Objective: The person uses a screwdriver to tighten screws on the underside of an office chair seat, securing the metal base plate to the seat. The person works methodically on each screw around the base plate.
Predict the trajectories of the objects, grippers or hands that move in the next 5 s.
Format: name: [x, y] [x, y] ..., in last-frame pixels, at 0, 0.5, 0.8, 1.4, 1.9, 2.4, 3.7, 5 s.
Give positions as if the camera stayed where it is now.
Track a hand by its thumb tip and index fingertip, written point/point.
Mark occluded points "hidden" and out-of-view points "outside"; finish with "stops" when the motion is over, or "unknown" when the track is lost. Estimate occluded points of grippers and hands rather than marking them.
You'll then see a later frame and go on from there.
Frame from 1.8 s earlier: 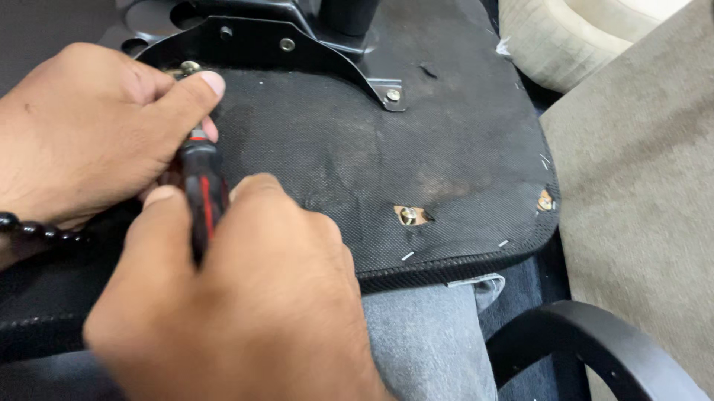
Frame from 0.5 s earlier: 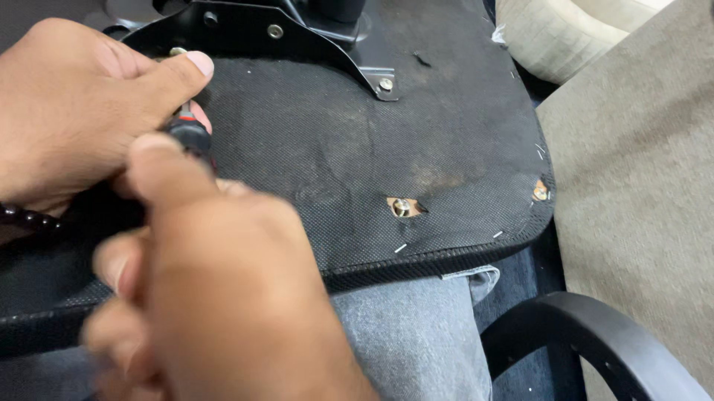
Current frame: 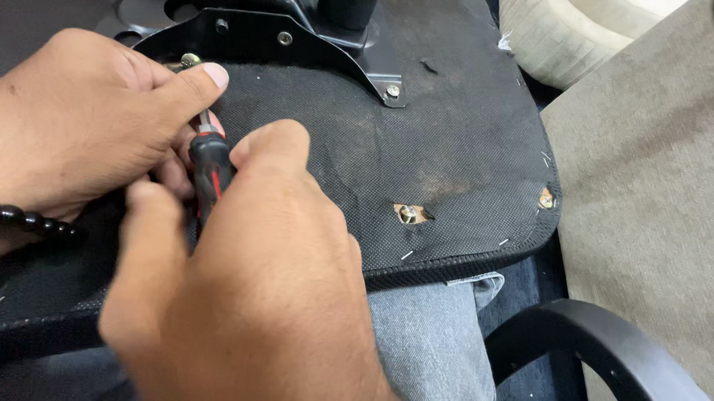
black and red screwdriver: [211, 165] [205, 126] [211, 159] [198, 161] [183, 181] [188, 164] [194, 147] [205, 168]
left hand: [214, 66]/[205, 135] [218, 73]/[205, 134] [218, 77]/[199, 137] [216, 81]/[199, 146] [211, 61]/[201, 129] [210, 82]/[196, 135] [208, 79]/[200, 123] [192, 48]/[198, 104]
right hand: [163, 183]/[230, 181] [171, 125]/[185, 195] [172, 172]/[241, 200] [191, 161]/[152, 239] [177, 100]/[98, 207] [135, 180]/[191, 241] [136, 179]/[136, 234] [151, 204]/[174, 191]

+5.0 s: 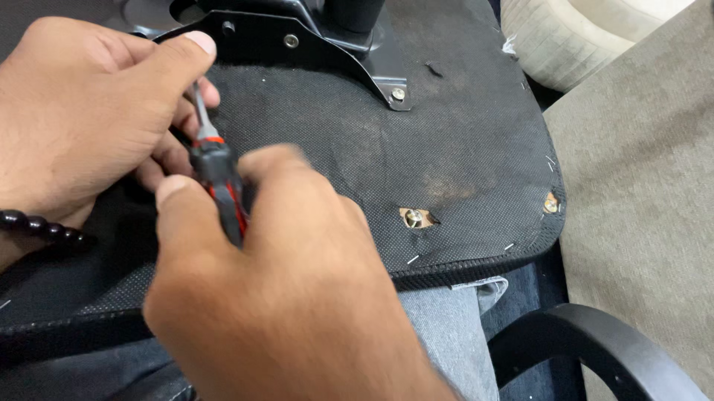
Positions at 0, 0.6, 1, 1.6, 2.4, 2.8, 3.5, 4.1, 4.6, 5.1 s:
black and red screwdriver: [215, 169] [217, 167] [211, 162] [215, 165] [225, 167] [227, 168] [187, 143] [209, 171] [232, 126] [226, 187]
brass-coloured screw: hidden [189, 56] [191, 57] [195, 61] [203, 62] stops
left hand: [202, 48]/[206, 104] [203, 64]/[189, 94] [200, 73]/[183, 82] [198, 84]/[191, 86] [219, 101]/[223, 103] [198, 85]/[200, 74] [195, 76]/[204, 95] [188, 58]/[195, 114] [209, 71]/[222, 107] [195, 59]/[212, 98]
right hand: [163, 205]/[185, 192] [198, 204]/[250, 183] [174, 205]/[227, 210] [186, 207]/[238, 190] [195, 190]/[244, 170] [203, 196]/[241, 187] [155, 143]/[134, 186] [224, 146]/[162, 175] [245, 192]/[268, 226] [234, 127]/[226, 144]

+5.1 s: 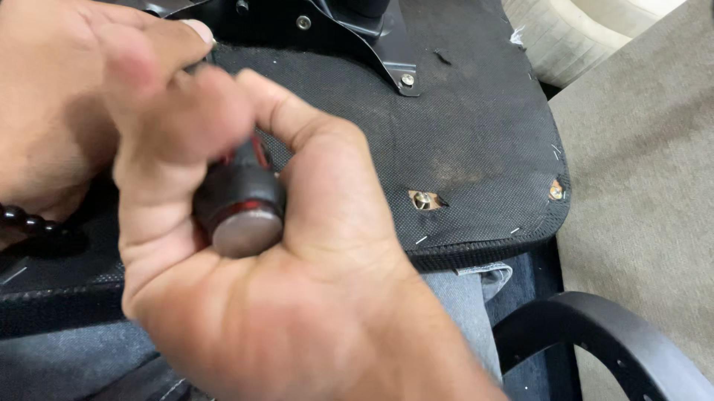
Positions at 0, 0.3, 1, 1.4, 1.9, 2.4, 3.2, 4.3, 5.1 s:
black and red screwdriver: [234, 167] [221, 137] [265, 137] [231, 112] [266, 135] [241, 133] [273, 134] [281, 138] [267, 141]
left hand: [201, 39]/[217, 81] [188, 51]/[203, 76] [194, 50]/[212, 62] [175, 50]/[199, 44] [175, 53]/[198, 48] [194, 38]/[205, 59] [192, 39]/[207, 69] [198, 40]/[215, 72] [191, 40]/[212, 74]
right hand: [243, 107]/[236, 123] [224, 117]/[189, 143] [288, 90]/[231, 112] [232, 123]/[194, 178] [248, 80]/[247, 137] [203, 164]/[219, 194] [232, 63]/[195, 116] [227, 65]/[165, 46] [326, 148]/[275, 156]

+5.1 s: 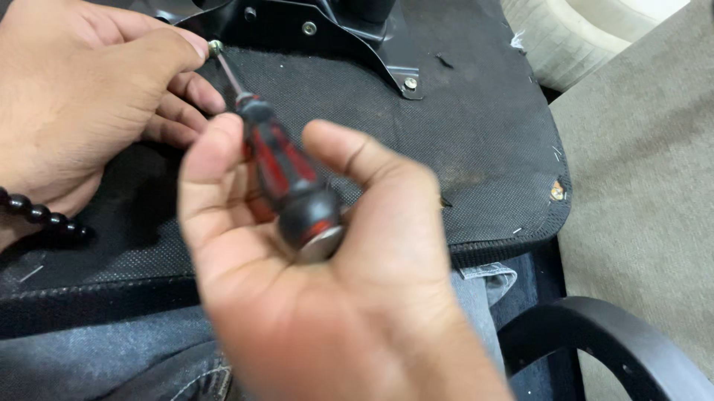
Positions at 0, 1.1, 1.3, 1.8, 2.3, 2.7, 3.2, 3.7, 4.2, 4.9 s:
black and red screwdriver: [269, 139] [285, 130] [254, 130] [264, 112] [286, 120] [291, 146] [283, 103] [320, 103] [333, 104] [275, 132]
left hand: [196, 43]/[216, 76] [195, 37]/[209, 66] [197, 41]/[215, 61] [195, 41]/[212, 52] [193, 36]/[200, 49] [200, 45]/[216, 51] [202, 33]/[205, 62] [199, 47]/[209, 85] [199, 48]/[207, 76] [184, 41]/[199, 65]
right hand: [327, 146]/[277, 154] [295, 104]/[227, 130] [251, 153]/[215, 140] [271, 145]/[273, 216] [313, 147]/[314, 113] [297, 103]/[242, 124] [300, 139]/[307, 177] [331, 135]/[325, 130] [335, 129]/[333, 74] [260, 146]/[309, 134]

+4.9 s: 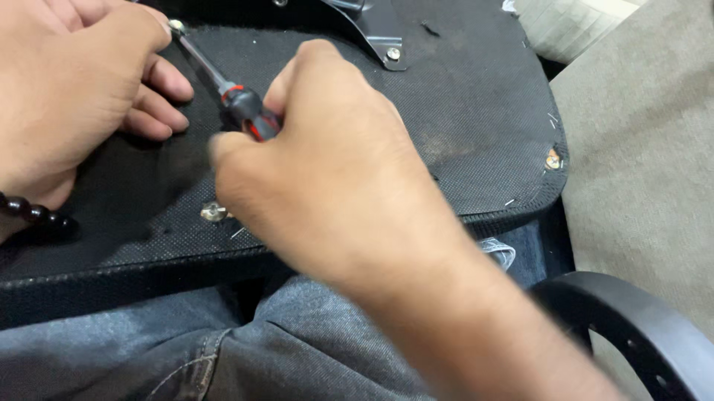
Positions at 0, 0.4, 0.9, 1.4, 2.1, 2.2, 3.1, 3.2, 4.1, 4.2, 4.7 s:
black and red screwdriver: [244, 107] [244, 96] [249, 93] [257, 98] [261, 92] [253, 90] [228, 79] [260, 104] [260, 104] [262, 99] [253, 96]
left hand: [154, 22]/[173, 48] [155, 7]/[166, 44] [165, 26]/[177, 44] [162, 24]/[179, 63] [163, 28]/[175, 47] [163, 26]/[175, 44] [161, 30]/[174, 50] [164, 31]/[175, 50] [160, 30]/[169, 48] [158, 30]/[170, 47] [158, 23]/[169, 51]
right hand: [228, 121]/[282, 110] [245, 89]/[260, 174] [253, 89]/[261, 148] [260, 127]/[299, 177] [272, 105]/[319, 198] [266, 85]/[307, 193] [241, 93]/[282, 163] [256, 136]/[297, 149] [265, 136]/[296, 140] [269, 126]/[295, 170] [252, 121]/[296, 128]

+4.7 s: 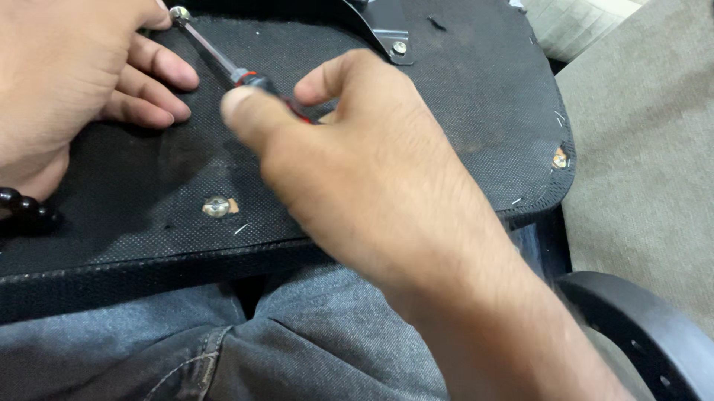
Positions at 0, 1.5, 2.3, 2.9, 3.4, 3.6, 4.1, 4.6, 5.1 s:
black and red screwdriver: [258, 87] [252, 107] [304, 81] [264, 73] [277, 87] [268, 85] [287, 81] [250, 83] [266, 77]
left hand: [158, 13]/[169, 43] [163, 22]/[174, 49] [162, 20]/[178, 46] [164, 14]/[178, 45] [167, 6]/[181, 44] [162, 9]/[169, 39] [165, 16]/[177, 68] [162, 9]/[178, 77] [163, 16]/[178, 76]
right hand: [257, 112]/[300, 121] [261, 148]/[297, 137] [359, 40]/[333, 66] [291, 142]/[289, 141] [300, 74]/[268, 85] [292, 78]/[279, 115] [293, 110]/[315, 86] [245, 72]/[246, 122] [259, 95]/[273, 114]

